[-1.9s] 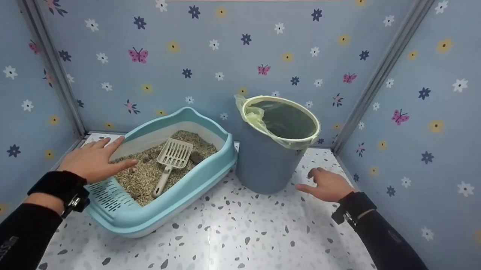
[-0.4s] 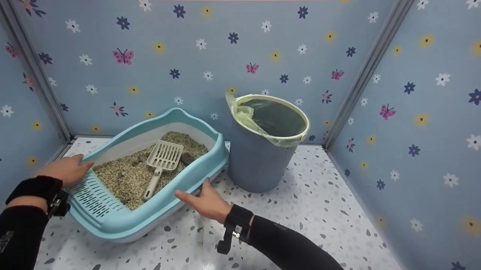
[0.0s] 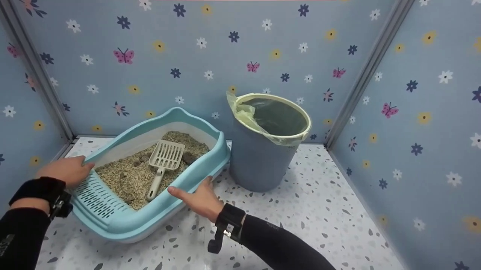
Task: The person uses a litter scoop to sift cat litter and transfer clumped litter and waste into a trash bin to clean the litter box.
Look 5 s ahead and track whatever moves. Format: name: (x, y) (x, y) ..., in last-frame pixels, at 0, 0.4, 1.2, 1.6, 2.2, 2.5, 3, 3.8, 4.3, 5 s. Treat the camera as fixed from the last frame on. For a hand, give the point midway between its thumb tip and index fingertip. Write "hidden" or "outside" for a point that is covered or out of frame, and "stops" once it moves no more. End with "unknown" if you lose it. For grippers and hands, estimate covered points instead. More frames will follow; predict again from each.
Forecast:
light blue litter box: (149, 175) (151, 177) (156, 178) (158, 179) (165, 180) (165, 180) (171, 182) (183, 189) stops
beige slotted litter scoop: (165, 162) (165, 162) (165, 162) (165, 162) (165, 162) (165, 162) (165, 162) (165, 162) (165, 162) (178, 165)
left hand: (84, 156) (85, 165) (93, 172) (101, 169) (107, 182) (117, 168) (123, 181) (131, 196) (125, 170) (131, 171)
right hand: (189, 178) (192, 177) (203, 174) (205, 173) (212, 167) (208, 173) (213, 177) (225, 183) (227, 179) (197, 189)

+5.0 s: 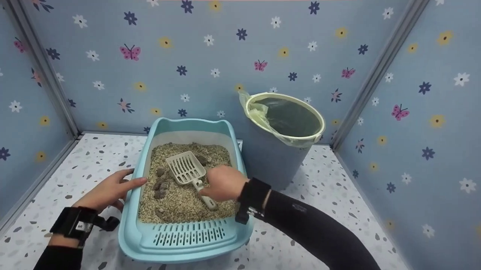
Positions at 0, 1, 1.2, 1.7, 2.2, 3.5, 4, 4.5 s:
beige slotted litter scoop: (190, 173) (181, 169) (182, 169) (187, 201) (184, 201) (160, 197) hidden hidden
right hand: (202, 189) (201, 177) (204, 176) (214, 191) (208, 191) (175, 205) unknown

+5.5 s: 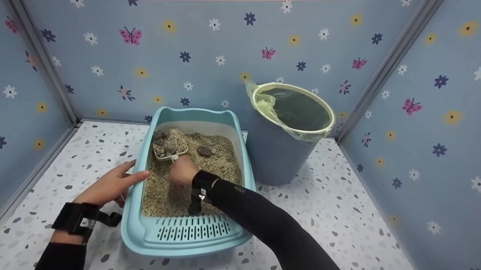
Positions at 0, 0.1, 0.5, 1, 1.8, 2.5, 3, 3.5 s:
beige slotted litter scoop: hidden hidden (182, 146) (196, 141) (206, 145) (207, 144) (209, 154) (212, 151)
bunch of small litter clumps: hidden hidden (176, 141) (192, 136) (197, 141) (202, 140) (201, 151) (206, 149)

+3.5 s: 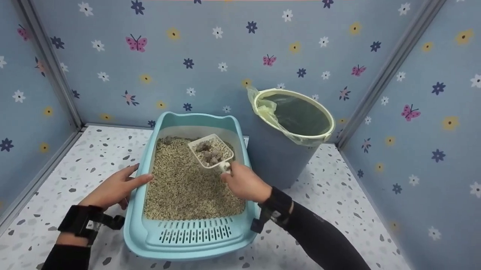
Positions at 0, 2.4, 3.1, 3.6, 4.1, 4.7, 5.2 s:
beige slotted litter scoop: (214, 155) hidden (218, 164) (219, 172) (219, 164) (219, 175) (223, 165)
bunch of small litter clumps: (209, 153) hidden (212, 164) (211, 172) (212, 164) (213, 173) (218, 163)

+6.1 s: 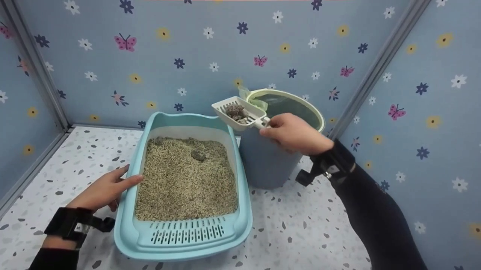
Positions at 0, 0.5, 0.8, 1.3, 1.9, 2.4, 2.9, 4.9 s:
beige slotted litter scoop: (243, 115) (278, 99) (289, 104) (291, 105) (287, 107) (285, 105) (280, 96) hidden
bunch of small litter clumps: (238, 113) (272, 97) (283, 103) (287, 111) (280, 115) hidden hidden hidden
right hand: (259, 133) (288, 117) (293, 119) (297, 120) (301, 118) (305, 116) (293, 109) unknown

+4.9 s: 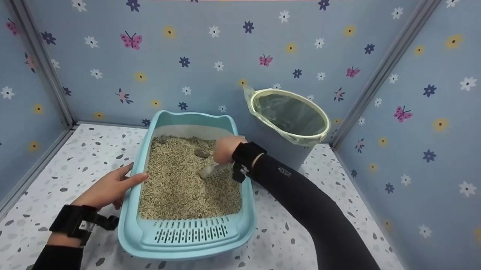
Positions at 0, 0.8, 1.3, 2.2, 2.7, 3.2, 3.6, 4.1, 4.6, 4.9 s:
beige slotted litter scoop: hidden (199, 157) (198, 157) (197, 155) (197, 154) (195, 147) (187, 148) (199, 148) (209, 154) (210, 159)
large oval litter clump: (202, 153) (199, 144) (198, 145) (197, 144) (197, 143) (192, 139) (189, 145) (199, 145) (211, 152) (212, 159)

